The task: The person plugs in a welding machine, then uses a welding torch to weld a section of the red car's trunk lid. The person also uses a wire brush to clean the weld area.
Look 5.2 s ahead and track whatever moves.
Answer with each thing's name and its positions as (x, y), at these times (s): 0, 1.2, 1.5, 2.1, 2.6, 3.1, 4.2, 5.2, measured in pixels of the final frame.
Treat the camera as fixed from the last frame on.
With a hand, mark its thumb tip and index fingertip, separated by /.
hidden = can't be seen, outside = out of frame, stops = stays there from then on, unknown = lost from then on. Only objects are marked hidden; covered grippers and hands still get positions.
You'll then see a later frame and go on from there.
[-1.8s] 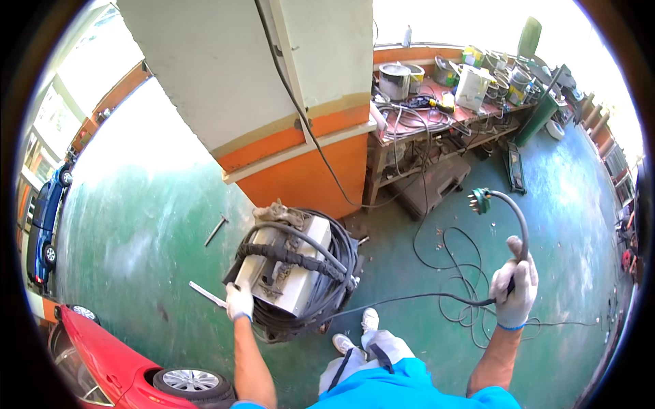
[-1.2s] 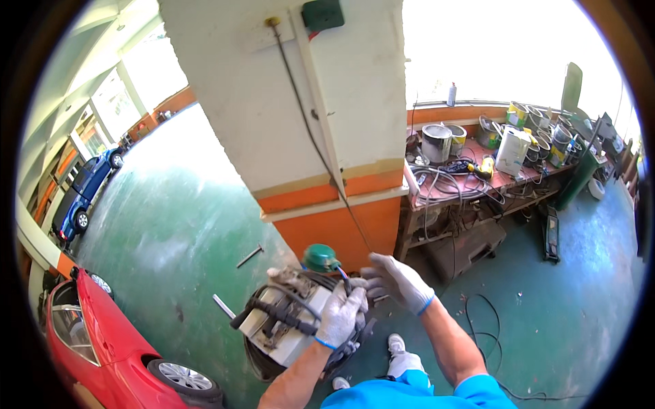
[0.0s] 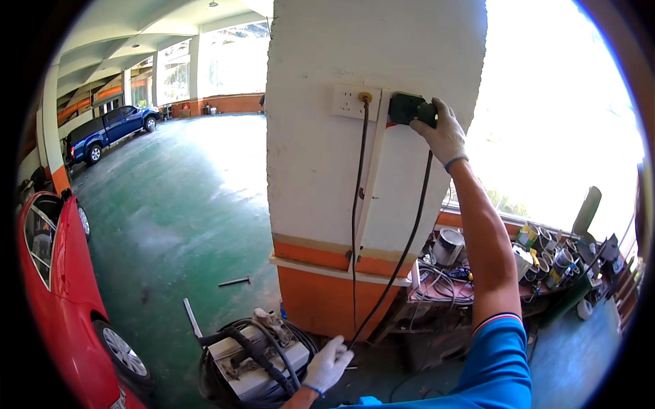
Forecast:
white welding machine on a wheeled cart: (258, 366) (258, 366) (258, 366) (263, 370) (287, 400) outside outside hidden
left hand: (349, 355)/(339, 341) outside outside (220, 402)/(222, 398) outside outside unknown
right hand: (415, 123)/(437, 101) (332, 351)/(334, 348) outside outside outside unknown

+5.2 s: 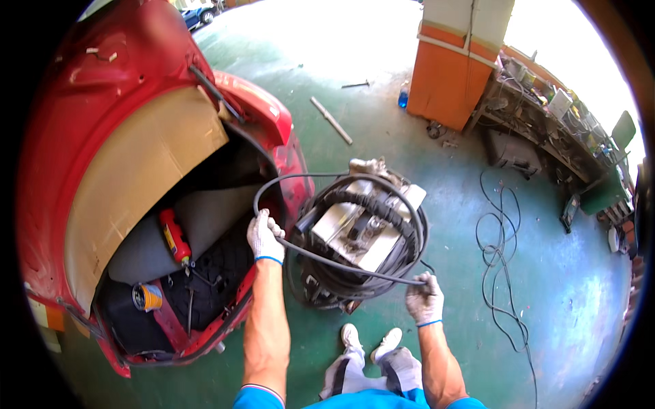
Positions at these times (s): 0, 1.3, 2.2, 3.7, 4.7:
green plug with black power cord: hidden hidden (579, 90) (504, 26) outside
left hand: (267, 208)/(271, 213) (344, 300)/(344, 300) (456, 102)/(455, 104) (480, 41)/(468, 38) outside
right hand: (435, 275)/(431, 277) (604, 166)/(599, 160) (586, 118)/(578, 110) (488, 37)/(482, 35) (491, 24)/(482, 20)

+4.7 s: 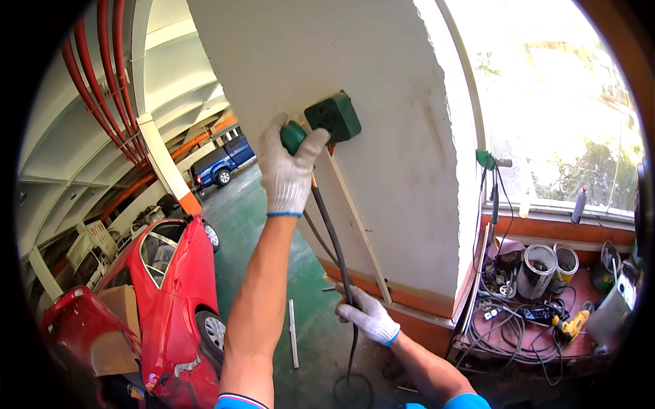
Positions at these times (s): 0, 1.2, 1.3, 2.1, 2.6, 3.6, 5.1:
green plug with black power cord: (294, 137) (323, 117) (320, 116) hidden hidden (177, 251) (177, 251)
left hand: (321, 133)/(287, 121) (327, 108)/(295, 93) (330, 111)/(298, 93) outside unknown
right hand: (342, 307)/(340, 287) (340, 295)/(339, 282) (340, 291)/(341, 276) outside outside outside outside

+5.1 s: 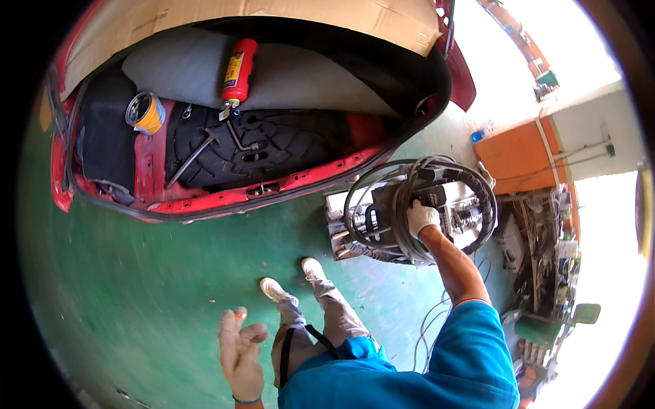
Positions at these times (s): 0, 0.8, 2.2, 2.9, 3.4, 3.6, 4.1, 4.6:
white welding machine on a wheeled cart: (435, 213) (429, 220) (372, 276) (367, 285) (383, 295) stops
black welding gun with brass tip and red trigger: (432, 173) (432, 173) (432, 173) (432, 173) (329, 274) (333, 266) (384, 287) (442, 368)
left hand: (255, 347)/(229, 311) (370, 264)/(364, 241) (323, 317)/(325, 304) (327, 334)/(326, 314) (310, 273)/(307, 263) (303, 273)/(304, 266) (319, 261)/(317, 263) (331, 269)/(328, 266)
right hand: (412, 213)/(414, 210) (378, 240)/(371, 237) (319, 329)/(330, 324) (312, 342)/(310, 344) (323, 307)/(321, 311) (328, 279)/(323, 286) (371, 338)/(369, 333) outside/(443, 405)

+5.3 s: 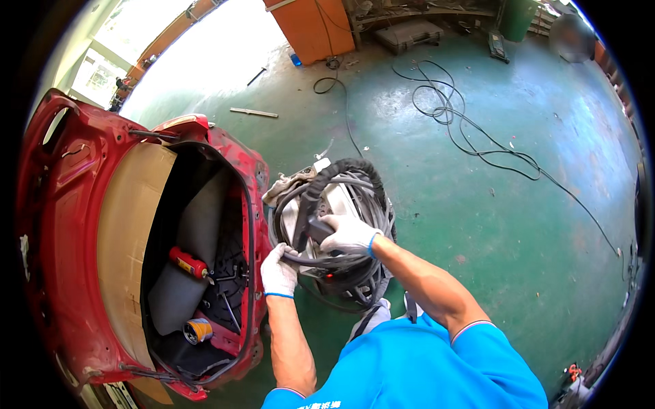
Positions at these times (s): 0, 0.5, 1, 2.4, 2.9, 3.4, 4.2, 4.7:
black welding gun with brass tip and red trigger: (310, 225) (307, 237) (307, 225) (335, 279) (368, 253) (430, 230) (418, 326) (373, 389)
metal ground clamp with gray cable: hidden hidden hidden (373, 177) (373, 177) (383, 197) (259, 334) outside
left hand: (278, 245)/(282, 244) (299, 259)/(285, 229) (312, 244)/(303, 234) (325, 289)/(314, 272) (355, 266)/(346, 243) (360, 187)/(345, 173) (233, 367)/(228, 364) outside
right hand: (326, 248)/(323, 223) (324, 272)/(318, 252) (314, 264)/(316, 249) (340, 59)/(344, 57) (399, 137)/(401, 144) (436, 238)/(419, 241) (429, 353)/(409, 346) outside/(366, 405)

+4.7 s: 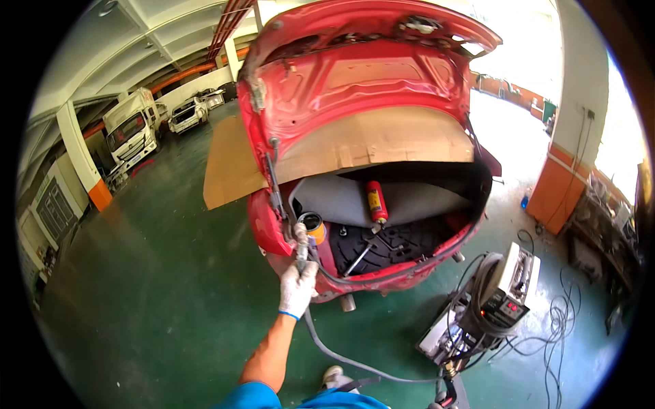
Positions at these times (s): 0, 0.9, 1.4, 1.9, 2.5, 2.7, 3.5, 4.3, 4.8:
white welding machine on a wheeled cart: (507, 291) (507, 291) (507, 291) (507, 291) (507, 291) (507, 291) (507, 291) (490, 296) (489, 299)
black welding gun with brass tip and red trigger: (455, 391) (402, 330) (395, 317) (373, 305) (374, 272) (336, 277) (356, 286) (365, 310) (386, 309)
metal ground clamp with gray cable: (301, 243) (258, 171) (276, 147) (263, 148) (267, 121) (267, 125) (334, 268) (350, 291) (370, 290)
left hand: (314, 263)/(312, 270) (267, 184)/(277, 188) (274, 154)/(286, 156) (269, 152)/(269, 166) (270, 126)/(280, 132) (276, 127)/(275, 137) (324, 292)/(325, 278) (341, 315)/(342, 302) (362, 317)/(361, 303)
right hand: (456, 407)/(445, 397) (393, 335)/(392, 322) (386, 321)/(387, 308) (362, 308)/(365, 299) (353, 290)/(354, 283) (321, 281)/(325, 277) (332, 308)/(333, 307) (456, 349)/(454, 351) (448, 348)/(447, 353)

